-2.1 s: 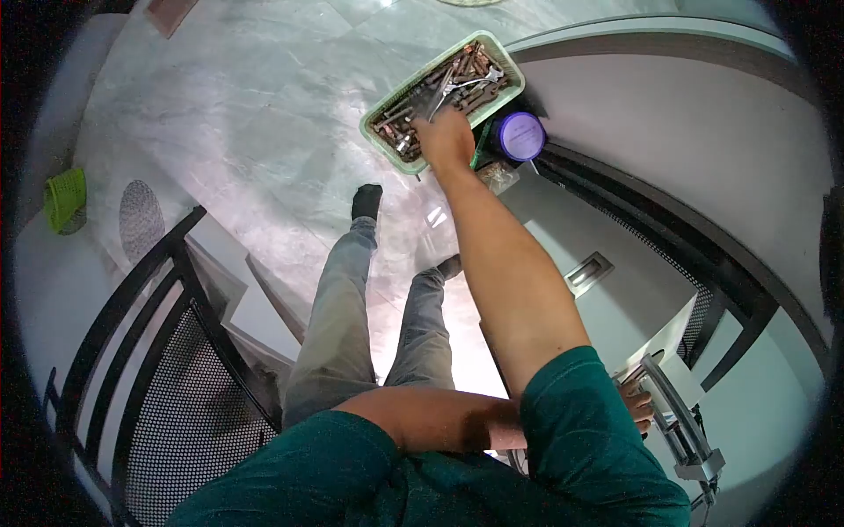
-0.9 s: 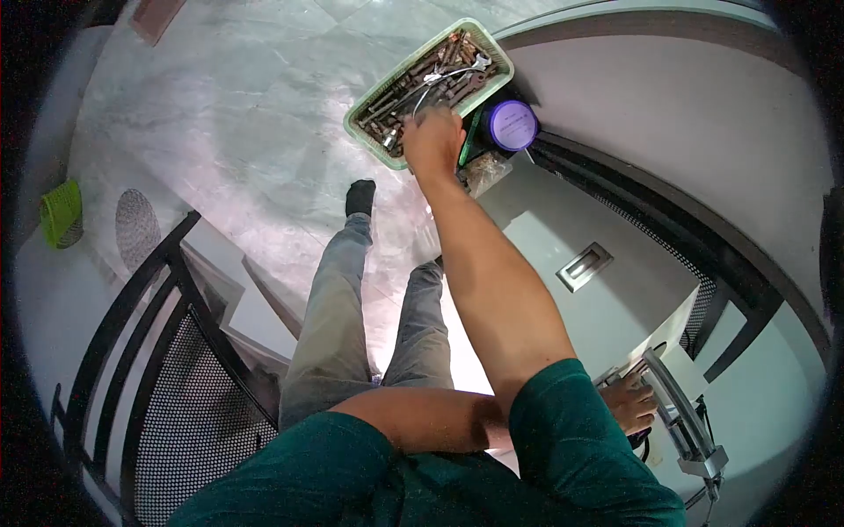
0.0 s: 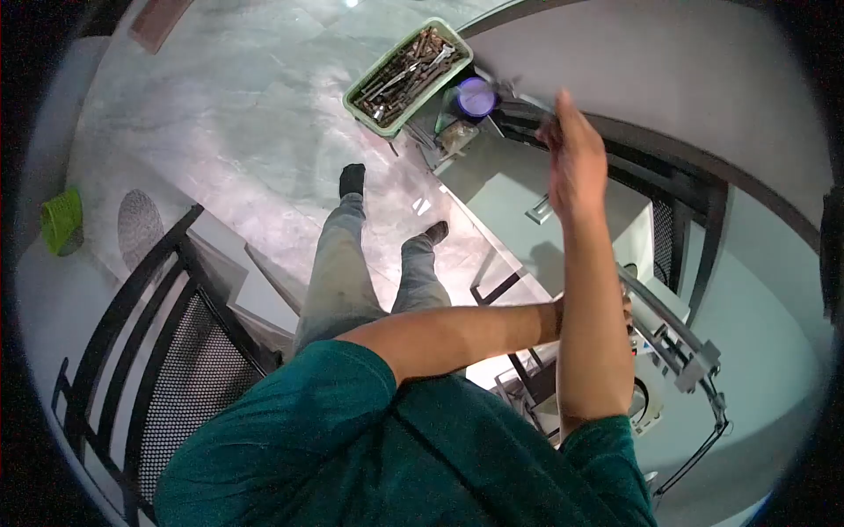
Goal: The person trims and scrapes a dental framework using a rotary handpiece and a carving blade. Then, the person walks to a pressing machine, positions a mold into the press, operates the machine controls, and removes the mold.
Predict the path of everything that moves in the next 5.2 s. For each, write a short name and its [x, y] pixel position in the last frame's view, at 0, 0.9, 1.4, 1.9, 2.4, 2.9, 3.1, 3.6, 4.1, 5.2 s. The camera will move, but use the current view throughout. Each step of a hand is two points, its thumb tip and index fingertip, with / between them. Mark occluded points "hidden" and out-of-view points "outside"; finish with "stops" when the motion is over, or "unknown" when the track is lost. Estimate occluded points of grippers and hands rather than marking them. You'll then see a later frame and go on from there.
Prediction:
metal carving knife: [530, 101] [670, 452] [588, 424] [589, 368] [589, 374] [595, 374] [595, 374] [594, 369] [591, 366] [601, 363]
square metal mold flask with black grip: hidden [617, 336] [620, 337] [623, 354] [622, 365] [620, 359] [621, 359] [613, 345] [611, 341] [607, 332]
left hand: [605, 356]/[630, 327] [600, 345]/[620, 321] [594, 346]/[627, 327] [592, 356]/[621, 356] [599, 365]/[612, 359] [592, 356]/[625, 349] [597, 355]/[634, 347] [594, 351]/[621, 320] [597, 349]/[621, 320] [593, 343]/[615, 322]
right hand: [564, 102]/[548, 120] [642, 475]/[642, 464] [564, 455]/[581, 403] [572, 369]/[583, 359] [576, 373]/[585, 363] [578, 378]/[588, 370] [580, 378]/[588, 372] [579, 374]/[588, 367] [576, 374]/[585, 363] [599, 359]/[586, 362]

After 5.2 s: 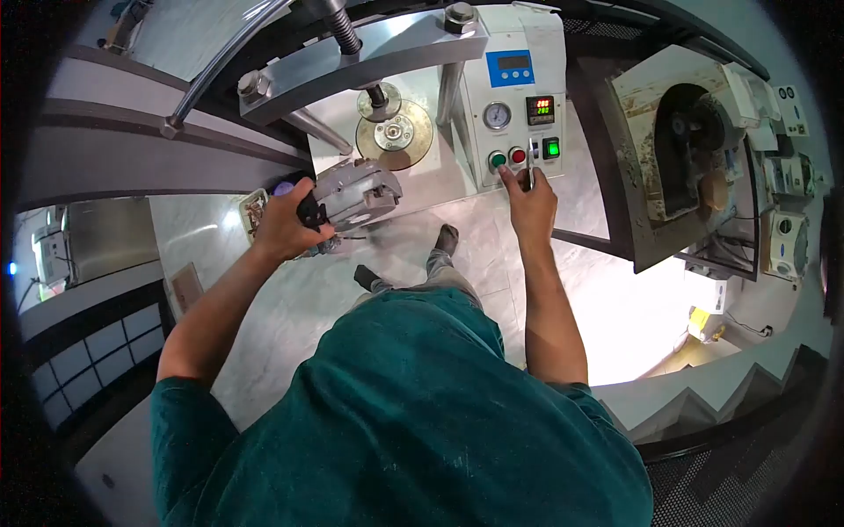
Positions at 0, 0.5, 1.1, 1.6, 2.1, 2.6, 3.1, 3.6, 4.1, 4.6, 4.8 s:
metal carving knife: [530, 163] [518, 151] [520, 150] [529, 156] [567, 154] [566, 143] [563, 150] [530, 152] [475, 175] [410, 135] [411, 135]
square metal mold flask with black grip: [355, 192] [360, 161] [375, 137] [376, 134] [376, 135] [375, 137] [373, 136] [382, 126] [375, 118] [384, 116] [383, 117]
left hand: [329, 228]/[314, 198] [352, 195]/[321, 179] [377, 170]/[344, 165] [373, 173]/[336, 158] [375, 177]/[339, 168] [374, 179]/[340, 170] [373, 176]/[334, 157] [381, 156]/[353, 147] [375, 148]/[334, 140] [380, 137]/[339, 134] [378, 139]/[340, 137]
right hand: [503, 171]/[517, 188] [500, 164]/[512, 172] [504, 162]/[528, 157] [515, 163]/[535, 162] [534, 159]/[562, 171] [535, 146]/[564, 156] [537, 156]/[561, 160] [502, 165]/[527, 161] [468, 175]/[466, 169] [408, 147]/[415, 157] [407, 146]/[417, 155]

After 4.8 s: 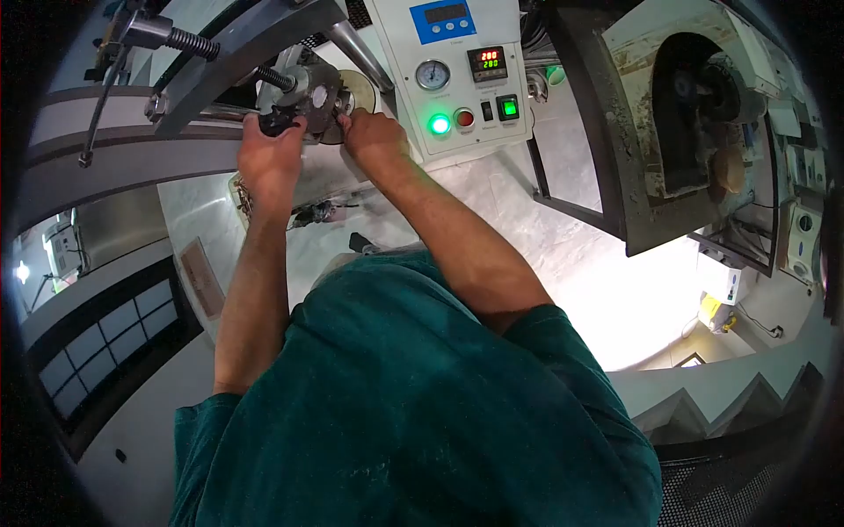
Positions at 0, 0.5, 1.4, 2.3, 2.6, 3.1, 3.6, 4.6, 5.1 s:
metal carving knife: [348, 107] [350, 101] hidden hidden hidden hidden [401, 192] hidden outside
square metal mold flask with black grip: [306, 95] [306, 95] [298, 104] [301, 105] [304, 101] [303, 97] [308, 99] [300, 98] [285, 144]
press screw with crank handle: [142, 29] [142, 29] [142, 29] [142, 29] [142, 29] [142, 29] [142, 29] [162, 22] [196, 13]
left hand: [298, 118]/[268, 121] [297, 119]/[270, 123] [298, 119]/[263, 124] [304, 125]/[269, 131] [305, 127]/[271, 130] [309, 125]/[269, 130] [310, 124]/[271, 129] [317, 130]/[272, 134] [296, 176]/[260, 164]
right hand: [343, 119]/[359, 126] [342, 108]/[358, 117] [353, 120]/[364, 120] [353, 126]/[360, 126] [353, 125]/[358, 125] [351, 125]/[356, 125] [421, 214]/[428, 193] outside [86, 143]/[96, 120]

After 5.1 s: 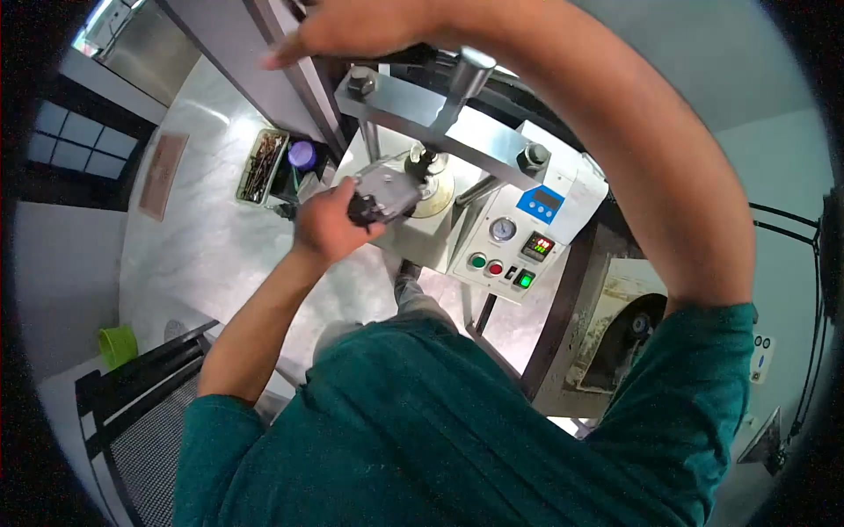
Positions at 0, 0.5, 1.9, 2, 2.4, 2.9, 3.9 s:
metal carving knife: [583, 235] [520, 287] [448, 278] [499, 288] [551, 303] [544, 296] [377, 233]
square metal mold flask with black grip: [386, 192] [331, 195] [327, 196] [326, 196] [325, 195] [321, 193] [328, 196]
press screw with crank handle: [472, 66] [452, 101] stops
left hand: [375, 224]/[353, 186] [302, 211]/[304, 220] [300, 217]/[297, 216] [300, 219]/[297, 217] [298, 217]/[297, 217] [301, 222]/[299, 223] [304, 222]/[298, 220]
right hand: [327, 38]/[341, 26] [488, 294]/[490, 291] [435, 275]/[450, 275] [474, 282]/[493, 285] [525, 290]/[536, 305] [511, 284]/[533, 291] [389, 248]/[397, 252]

